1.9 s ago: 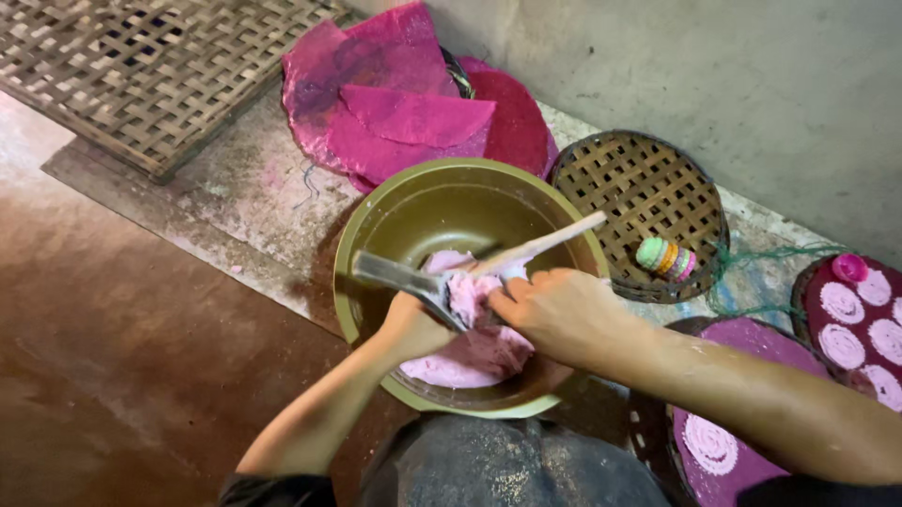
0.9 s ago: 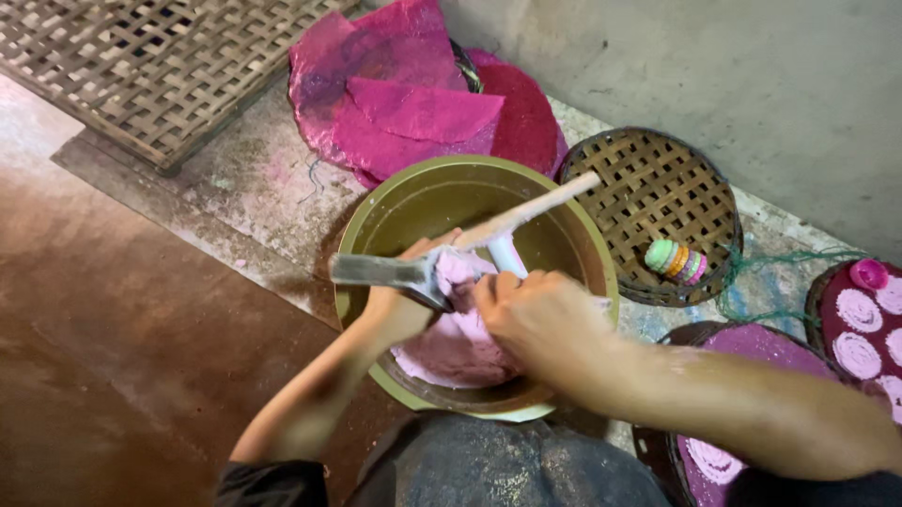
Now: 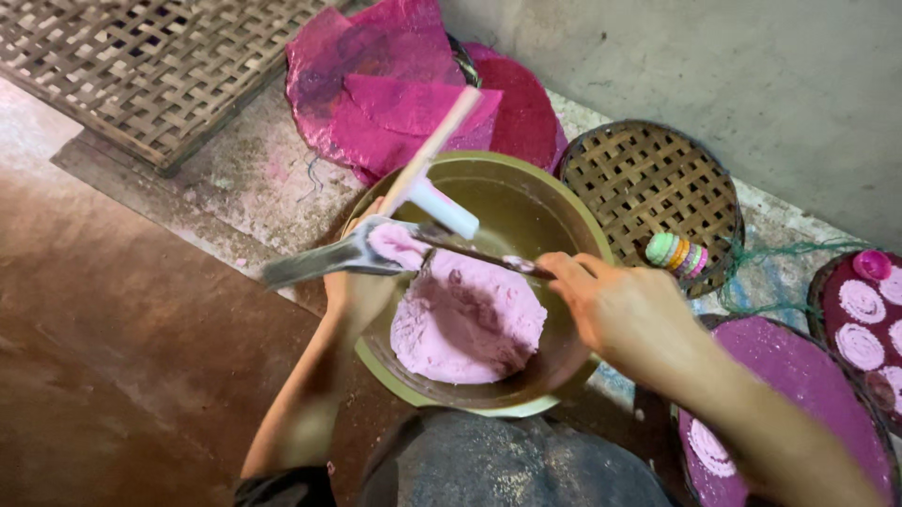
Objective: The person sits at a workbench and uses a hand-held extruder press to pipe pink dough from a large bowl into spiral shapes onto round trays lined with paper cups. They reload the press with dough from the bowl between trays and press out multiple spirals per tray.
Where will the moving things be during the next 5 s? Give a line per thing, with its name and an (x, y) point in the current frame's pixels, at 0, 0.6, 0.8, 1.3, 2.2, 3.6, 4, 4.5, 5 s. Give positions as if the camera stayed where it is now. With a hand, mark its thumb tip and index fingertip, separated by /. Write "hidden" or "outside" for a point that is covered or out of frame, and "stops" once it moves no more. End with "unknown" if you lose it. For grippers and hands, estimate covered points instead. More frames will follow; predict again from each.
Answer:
hand-held dough extruder press: (386, 242) (407, 228) (370, 190) (598, 362) (874, 497) (837, 456) (826, 442) (855, 438) (861, 431)
flat metal knife: (482, 256) (462, 259) (442, 290) (444, 306) (447, 336) stops
left hand: (422, 255)/(410, 220) (429, 236)/(387, 192) (389, 207)/(353, 168) (574, 400)/(590, 352) (792, 410)/(811, 373) (782, 340)/(806, 329) (763, 308)/(781, 318) (791, 293)/(816, 310) (797, 287)/(823, 304)
right hand: (551, 304)/(537, 268) (493, 289)/(480, 256) (481, 324)/(465, 293) (752, 365)/(751, 249) outside outside (867, 503)/outside (894, 505)/outside (898, 496)/outside

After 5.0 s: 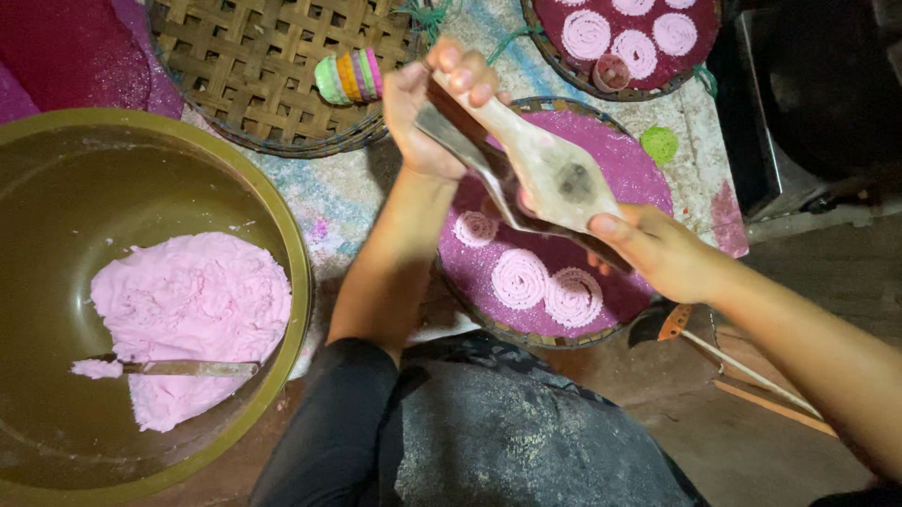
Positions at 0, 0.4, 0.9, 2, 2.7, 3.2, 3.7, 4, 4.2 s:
hand-held dough extruder press: (545, 183) (556, 205) (527, 217) (605, 194) (600, 164) (647, 208) (678, 215) (616, 200) (569, 194)
left hand: (412, 67)/(441, 72) (422, 93)/(451, 94) (396, 100)/(426, 103) (480, 202)/(483, 187) (506, 180)/(508, 165) (454, 205)/(459, 198) (444, 210)/(466, 200) (470, 163)/(489, 133) (435, 59)/(508, 61)
right hand: (596, 220)/(585, 257) (612, 233)/(605, 282) (582, 246)/(580, 301) (664, 241)/(613, 255) (643, 207)/(601, 226) (685, 272)/(612, 251) (714, 282)/(633, 255) (669, 253)/(604, 260) (627, 202)/(593, 250)

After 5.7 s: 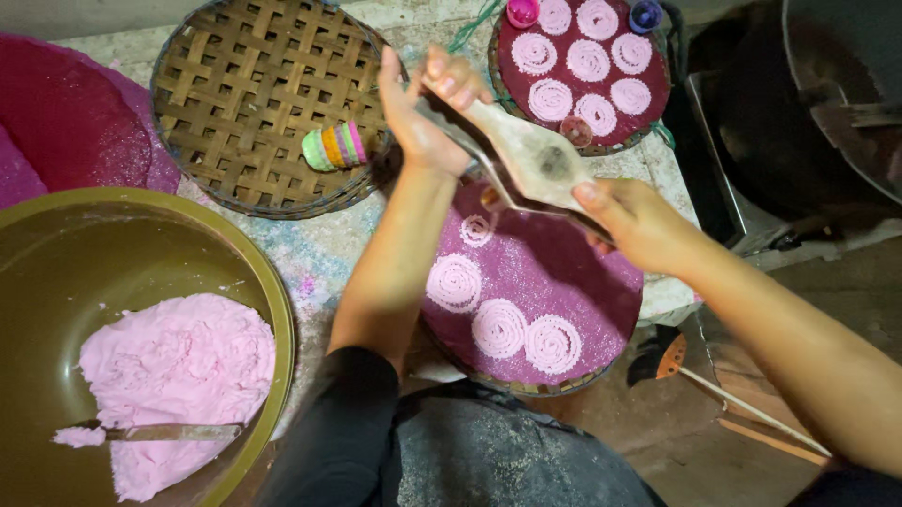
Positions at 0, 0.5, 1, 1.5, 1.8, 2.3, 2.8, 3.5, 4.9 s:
hand-held dough extruder press: (533, 166) (538, 167) (548, 181) (553, 155) (523, 141) (501, 117) (585, 207) (652, 262) (673, 286)
left hand: (382, 50)/(430, 81) (393, 51)/(437, 79) (418, 75)/(453, 100) (431, 11)/(464, 49) (411, 18)/(464, 15) (462, 154)/(464, 133) (445, 237)/(452, 225) (451, 265)/(464, 251) (456, 269)/(469, 253)
right hand: (580, 190)/(585, 234) (583, 190)/(585, 230) (594, 202)/(596, 244) (598, 182)/(591, 215) (569, 172)/(560, 199) (543, 152)/(534, 179) (625, 263)/(581, 263) (684, 326)/(629, 294) (699, 346)/(644, 321)

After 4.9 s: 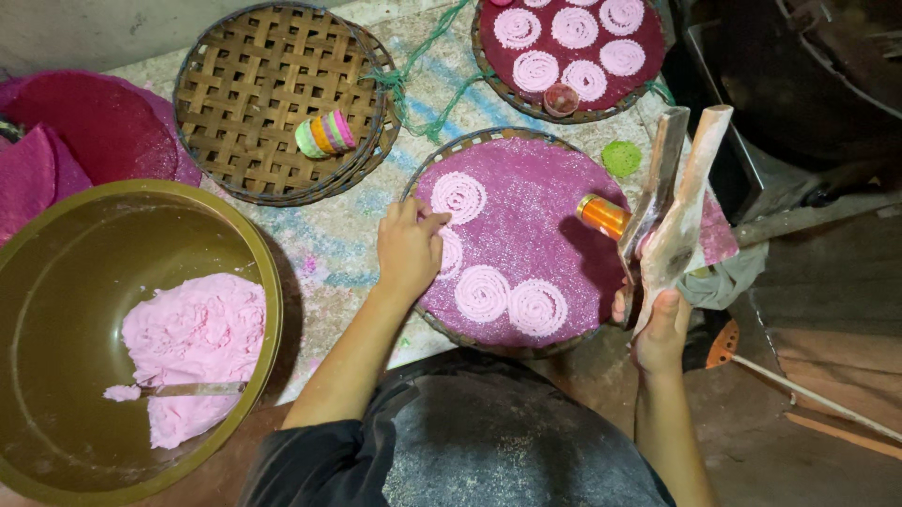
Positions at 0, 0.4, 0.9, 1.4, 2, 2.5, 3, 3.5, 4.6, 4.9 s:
hand-held dough extruder press: (655, 239) (499, 324) (420, 486) (156, 416) outside (22, 429) (14, 422) (61, 404) (19, 409) (57, 393)
flat metal knife: (185, 390) (185, 390) (185, 390) (185, 390) (191, 370) (169, 361) (216, 412) hidden (21, 390) (26, 410)
left hand: (437, 238)/(448, 223) (486, 321)/(500, 287) (382, 500)/(395, 445) (151, 442)/(190, 419) (40, 412)/outside (51, 408)/(5, 398) (43, 404)/outside (98, 412)/(50, 375) (41, 403)/(8, 369) (68, 392)/(27, 358)
right hand: (680, 297)/(632, 280) (557, 366)/(564, 310) outside/(479, 444) (218, 353)/(196, 358) (217, 361)/(214, 353) (204, 355)/(180, 349) (250, 402)/(207, 403) (137, 375)/(120, 366) (99, 373)/(64, 352) (68, 399)/(43, 388)

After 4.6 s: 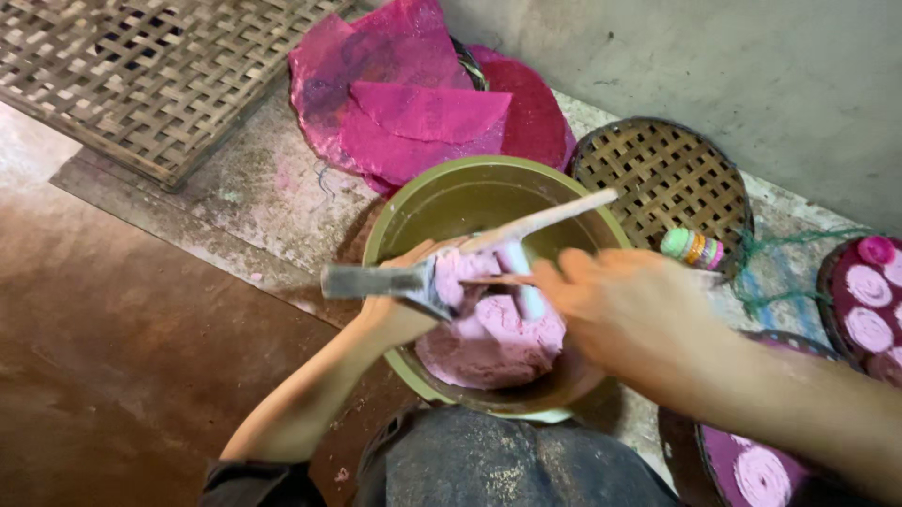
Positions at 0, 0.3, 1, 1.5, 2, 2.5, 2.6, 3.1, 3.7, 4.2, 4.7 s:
hand-held dough extruder press: (443, 279) (456, 285) (401, 235) (430, 223) (399, 192) (406, 301) (429, 315) (469, 303) outside outside (901, 468)
flat metal knife: (496, 280) (481, 295) (496, 247) (511, 248) (462, 303) hidden hidden hidden (472, 319) stops
left hand: (457, 287)/(467, 250) (462, 290)/(466, 248) (442, 245)/(436, 235) (449, 237)/(434, 201) (419, 225)/(419, 195) (402, 317)/(401, 304) (397, 317)/(394, 303) (443, 324)/(431, 293) (832, 366)/(884, 319) outside (854, 328)/(869, 342)
right hand: (585, 324)/(568, 288) (531, 317)/(522, 295) (574, 291)/(556, 257) (527, 296)/(518, 261) (509, 291)/(495, 264) (528, 334)/(526, 281) (522, 361)/(504, 329) (600, 394)/(645, 322) outside outside outside

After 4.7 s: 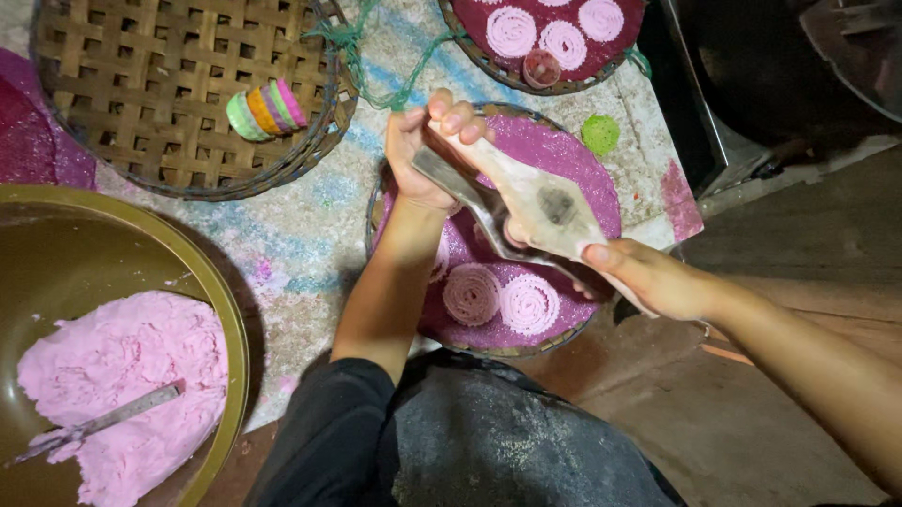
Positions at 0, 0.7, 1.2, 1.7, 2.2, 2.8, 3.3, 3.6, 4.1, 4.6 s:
hand-held dough extruder press: (536, 211) (566, 180) (575, 179) (593, 207) (616, 196) (678, 233) (666, 215) (528, 260) (539, 203) (556, 199)
small pink dough spiral: hidden (486, 227) (486, 227) (486, 227) (486, 227) (507, 223) hidden hidden hidden hidden
left hand: (417, 108)/(433, 116) (424, 67)/(451, 77) (434, 57)/(466, 68) (456, 73)/(510, 72) (484, 239)/(496, 195) (503, 232)/(521, 214) (218, 297)/(192, 263) (383, 156)/(475, 107) (425, 105)/(444, 109) (408, 86)/(443, 105)
right hand: (594, 247)/(591, 281) (628, 228)/(602, 258) (632, 221)/(603, 257) (665, 250)/(629, 291) (664, 260)/(615, 256) (708, 322)/(660, 272) (719, 296)/(629, 244) (613, 270)/(565, 300) (592, 232)/(587, 277) (616, 232)/(607, 278)

